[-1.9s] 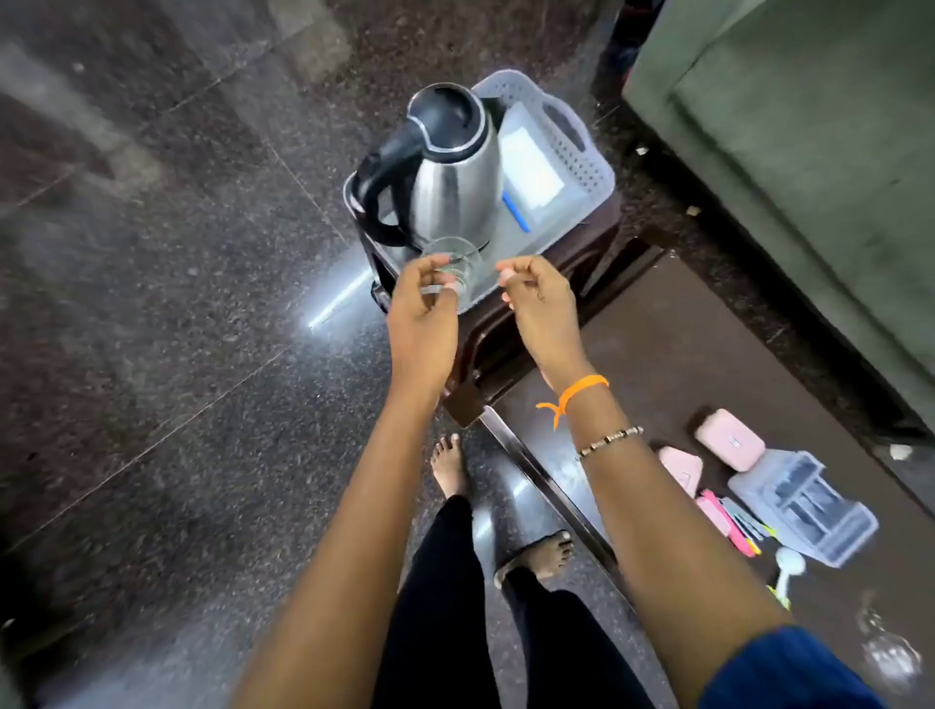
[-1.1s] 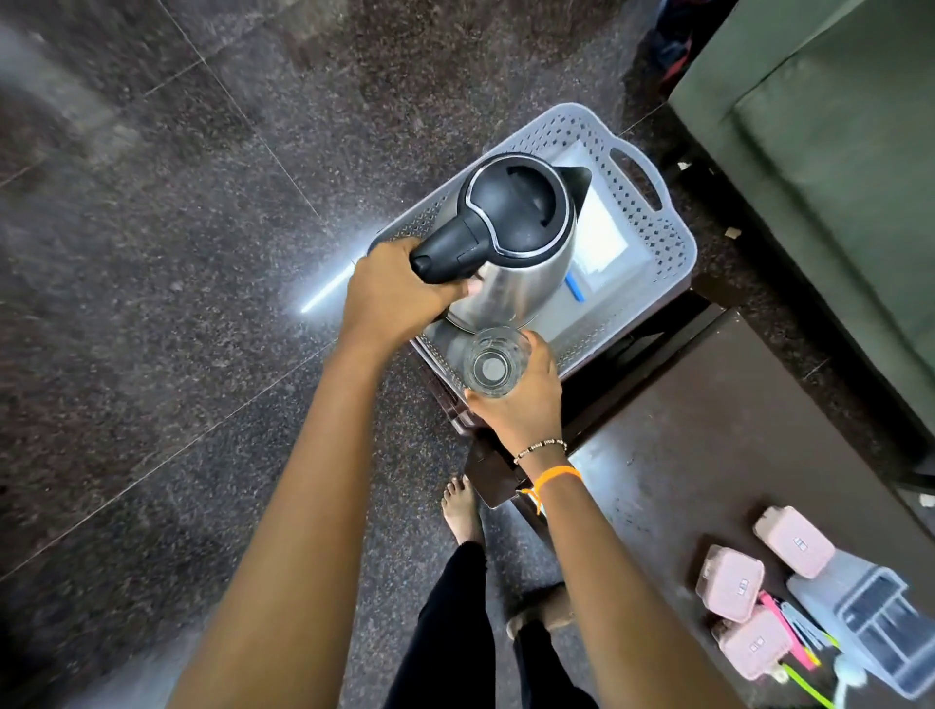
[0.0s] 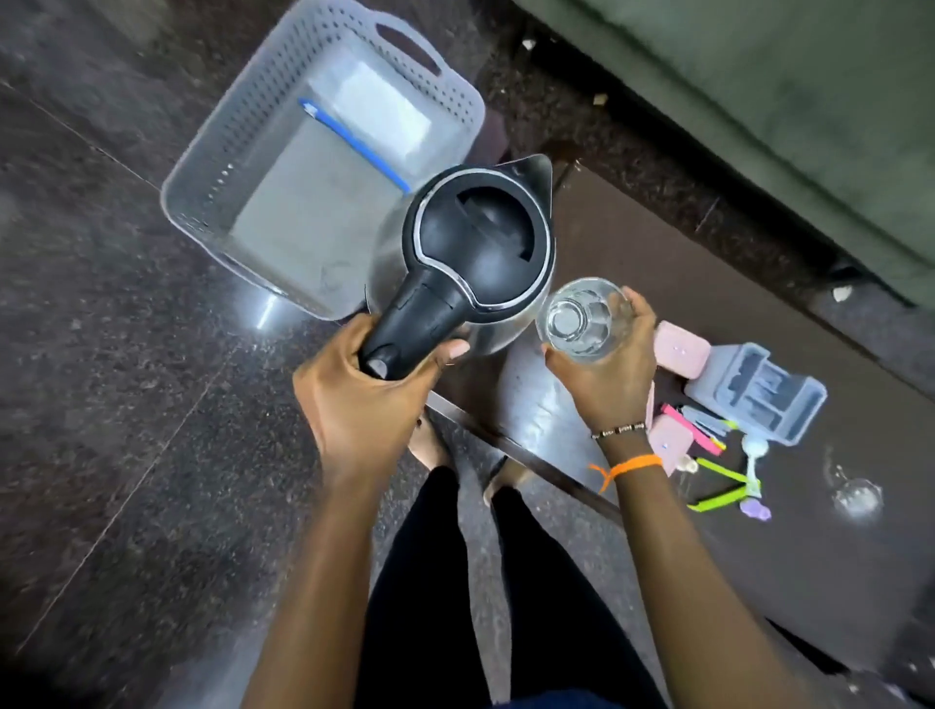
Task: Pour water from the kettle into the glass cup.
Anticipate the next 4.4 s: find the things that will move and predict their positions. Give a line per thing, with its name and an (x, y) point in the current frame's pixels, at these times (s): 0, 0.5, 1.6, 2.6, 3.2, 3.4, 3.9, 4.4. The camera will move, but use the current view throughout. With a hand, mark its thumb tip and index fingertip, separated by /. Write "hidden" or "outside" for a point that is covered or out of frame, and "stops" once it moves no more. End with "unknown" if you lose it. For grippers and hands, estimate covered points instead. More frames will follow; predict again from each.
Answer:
steel kettle with black handle: (465, 263) (549, 359) (562, 378) (562, 381) (571, 387) stops
left hand: (466, 339)/(408, 345) (561, 409)/(525, 424) (562, 415)/(563, 399) (565, 399)/(571, 384) (574, 399)/(588, 396) (574, 400)/(592, 387) (570, 403)/(593, 392) (572, 402)/(596, 396)
right hand: (542, 346)/(616, 293) (572, 348)/(614, 304) (580, 355)/(610, 320) stops

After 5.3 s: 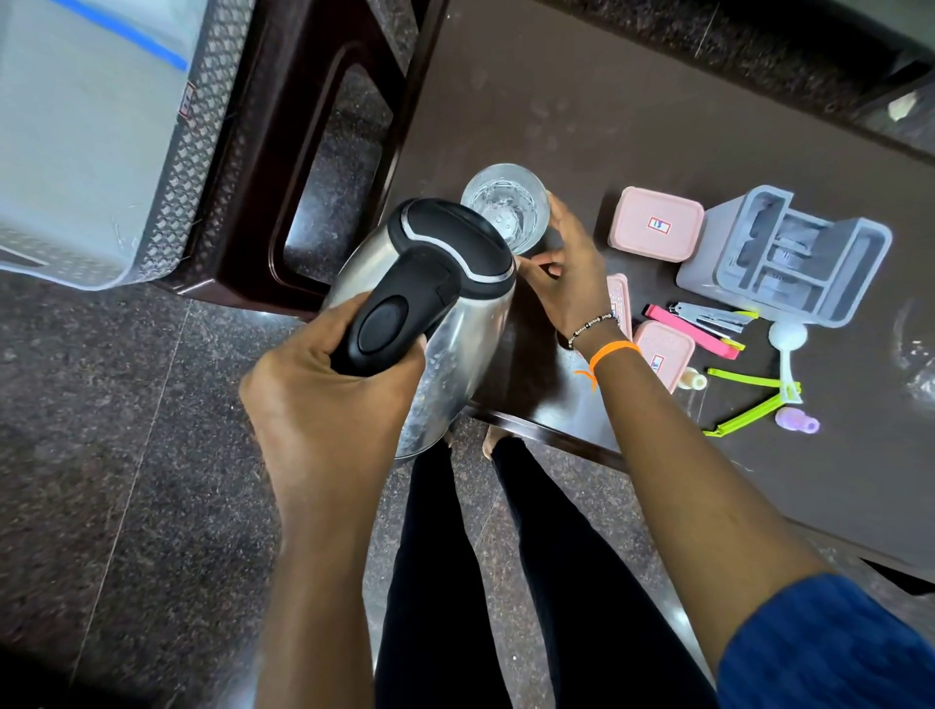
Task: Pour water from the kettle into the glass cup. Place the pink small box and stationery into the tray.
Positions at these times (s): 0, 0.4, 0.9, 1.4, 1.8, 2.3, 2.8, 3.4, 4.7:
steel kettle with black handle: (427, 311) (426, 316) (400, 291) (211, 229) outside (38, 54) (33, 56) outside outside
clear bag with blue zipper: (139, 26) (139, 26) (139, 26) (139, 26) (139, 26) (139, 26) (139, 26) (139, 26) (563, 120)
white folded tissue paper: hidden hidden outside outside outside outside outside outside (553, 135)
left hand: (417, 330)/(426, 308) (415, 339)/(410, 330) (343, 367)/(301, 320) outside outside outside outside (87, 143)/(62, 101) (540, 275)/(555, 260)
right hand: (509, 263)/(540, 197) (511, 262)/(541, 196) (525, 272)/(530, 259) (333, 255)/(303, 262) (175, 184)/(146, 176) (178, 143)/(182, 118) (159, 139)/(159, 114) (188, 106)/(180, 60) (619, 193)/(615, 152)

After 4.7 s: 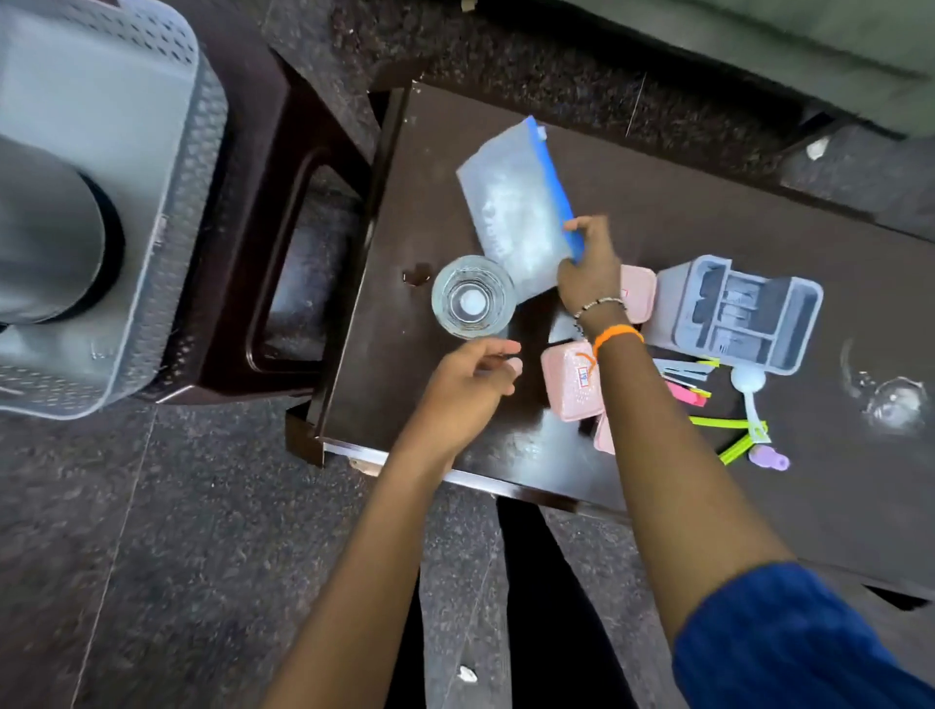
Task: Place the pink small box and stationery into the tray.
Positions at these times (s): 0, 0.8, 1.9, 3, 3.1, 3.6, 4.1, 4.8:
small pink box: (637, 294) (603, 284) (629, 394) (112, 70) (111, 73) (118, 78) stops
small pink box: (571, 380) (573, 378) (535, 410) (137, 163) (136, 163) (118, 162) stops
small pink box: (603, 434) (603, 434) (608, 398) hidden hidden hidden hidden hidden
pink and gray clips bunch: (684, 382) (684, 382) (684, 382) (684, 382) (684, 382) (684, 382) (684, 382) (629, 382)
left hand: (513, 362)/(525, 346) (553, 394)/(544, 393) (502, 412)/(502, 419) (126, 188)/(147, 221) (134, 187)/(149, 220) (182, 256)/(178, 232) (579, 432)/(589, 433) (620, 448)/(624, 446)
right hand: (577, 271)/(570, 233) (629, 304)/(635, 244) (587, 415)/(670, 377) (153, 130)/(119, 6) (156, 136)/(114, 4) (200, 191)/(197, 139) (634, 415)/(634, 387) (664, 370)/(656, 358)

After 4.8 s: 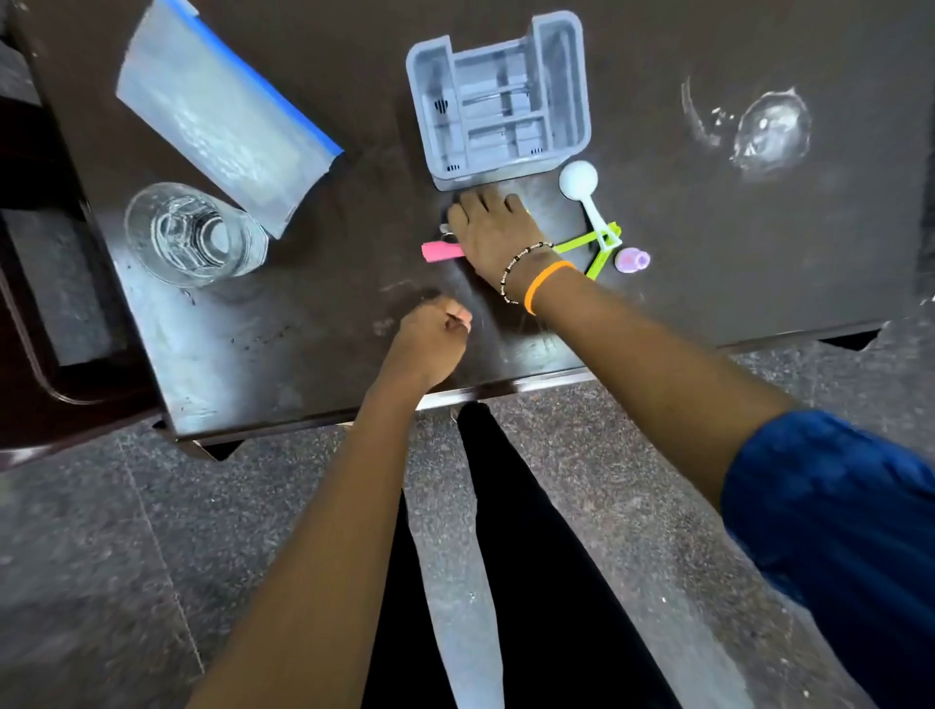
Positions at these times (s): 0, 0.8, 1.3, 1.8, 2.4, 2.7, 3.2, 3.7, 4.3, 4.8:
pink and gray clips bunch: (450, 246) (654, 282) (646, 288) (188, 297) outside outside outside outside stops
small purple bottle: (631, 260) (631, 260) (604, 272) (110, 325) outside outside outside outside stops
small cream bottle: hidden hidden (507, 275) (4, 368) outside outside outside stops
white measuring spoon: (586, 197) (586, 197) (586, 197) (586, 197) (586, 197) (586, 197) (586, 197) (586, 197) (586, 197) (590, 245)
lime green sealing clip: (593, 249) (593, 249) (593, 249) (593, 249) (593, 249) (593, 249) (593, 249) (593, 249) (593, 249) (563, 304)
left hand: (455, 322)/(467, 317) (513, 281)/(519, 247) (499, 272)/(505, 268) outside outside outside outside outside (438, 318)/(466, 306) (575, 229)/(600, 202)
right hand: (464, 217)/(465, 206) (626, 273)/(659, 272) (612, 267)/(620, 276) (113, 323)/(111, 318) outside outside outside outside (582, 287)/(566, 240) (576, 302)/(569, 282)

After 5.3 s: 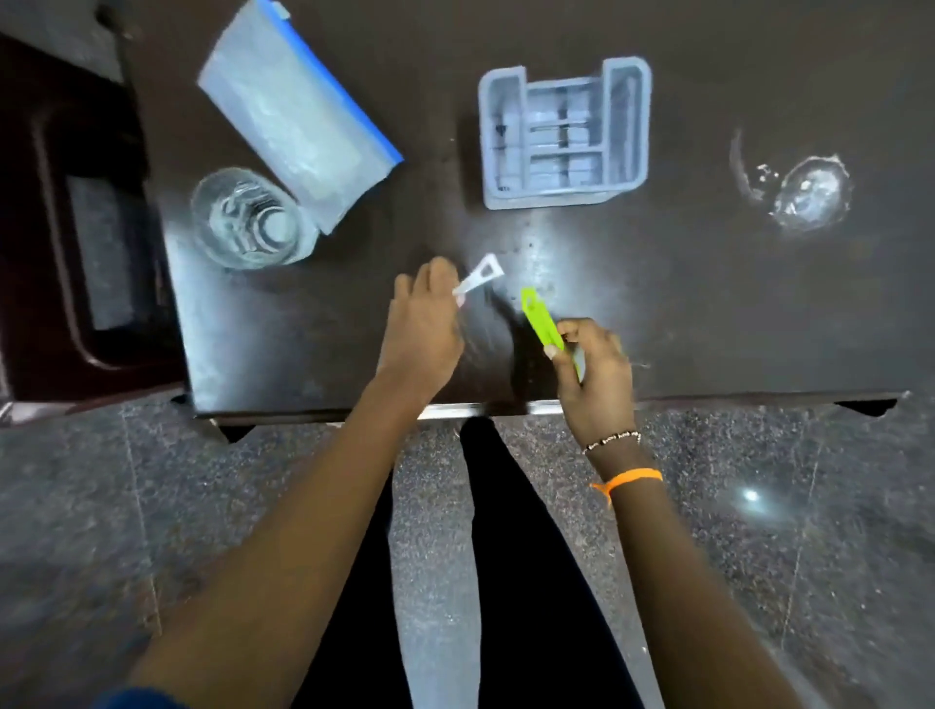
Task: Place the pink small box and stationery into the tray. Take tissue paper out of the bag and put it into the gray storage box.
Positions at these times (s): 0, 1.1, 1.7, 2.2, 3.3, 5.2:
clear bag with blue zipper: (299, 114) (299, 114) (299, 114) (299, 114) (384, 191) (493, 277)
white folded tissue paper: (297, 132) (297, 132) (297, 132) (297, 132) (415, 199) (422, 266)
white measuring spoon: (475, 278) outside outside outside hidden hidden
lime green sealing clip: (542, 322) outside outside outside hidden hidden
left hand: (444, 292)/(448, 279) outside outside (349, 330)/(368, 320) (380, 265)/(374, 235) (367, 217)/(398, 213)
right hand: (553, 349)/(551, 336) outside (87, 255)/(46, 264) (360, 209)/(351, 173) (437, 239)/(453, 218) unknown

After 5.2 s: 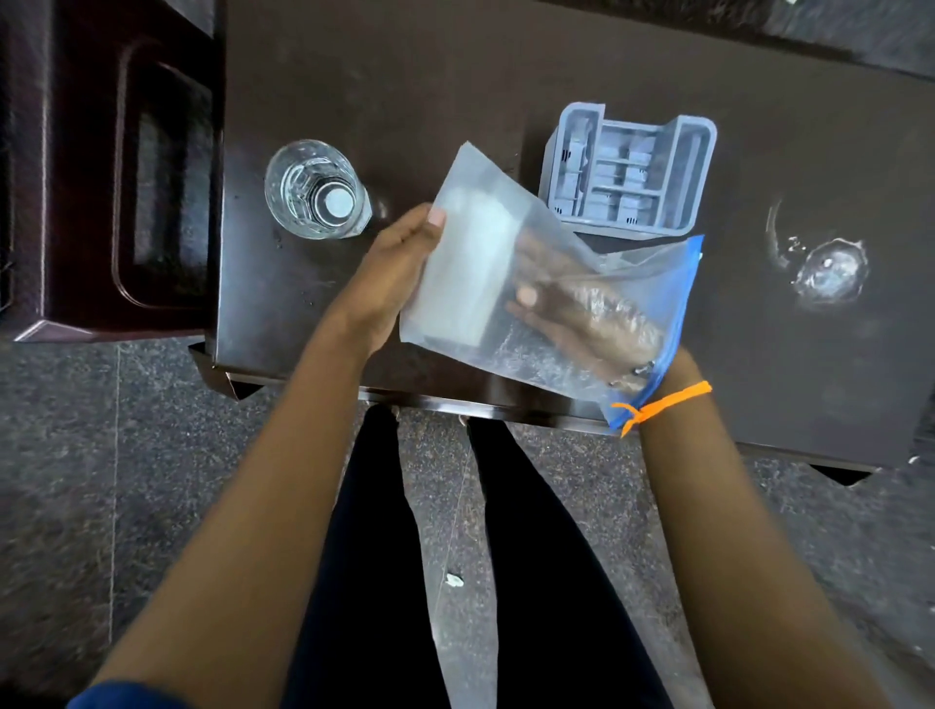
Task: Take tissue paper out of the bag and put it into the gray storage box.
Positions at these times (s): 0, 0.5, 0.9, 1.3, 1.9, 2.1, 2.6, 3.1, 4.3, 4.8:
clear bag with blue zipper: (541, 292) (560, 326) (499, 318) (481, 313) (488, 314) (469, 305) (469, 305) (469, 305) (461, 319) (400, 270)
white folded tissue paper: (470, 268) (525, 279) (570, 289) (616, 299) (617, 286) (593, 288) (751, 192) (714, 187) (698, 163) (698, 163)
left hand: (441, 215)/(469, 217) (456, 236)/(496, 243) (408, 266)/(431, 275) (388, 282)/(409, 293) (428, 262)/(397, 235) (574, 256)/(576, 246) (631, 208)/(638, 204) (598, 237)/(612, 237) (409, 289)/(385, 306) (309, 249)/(289, 240)

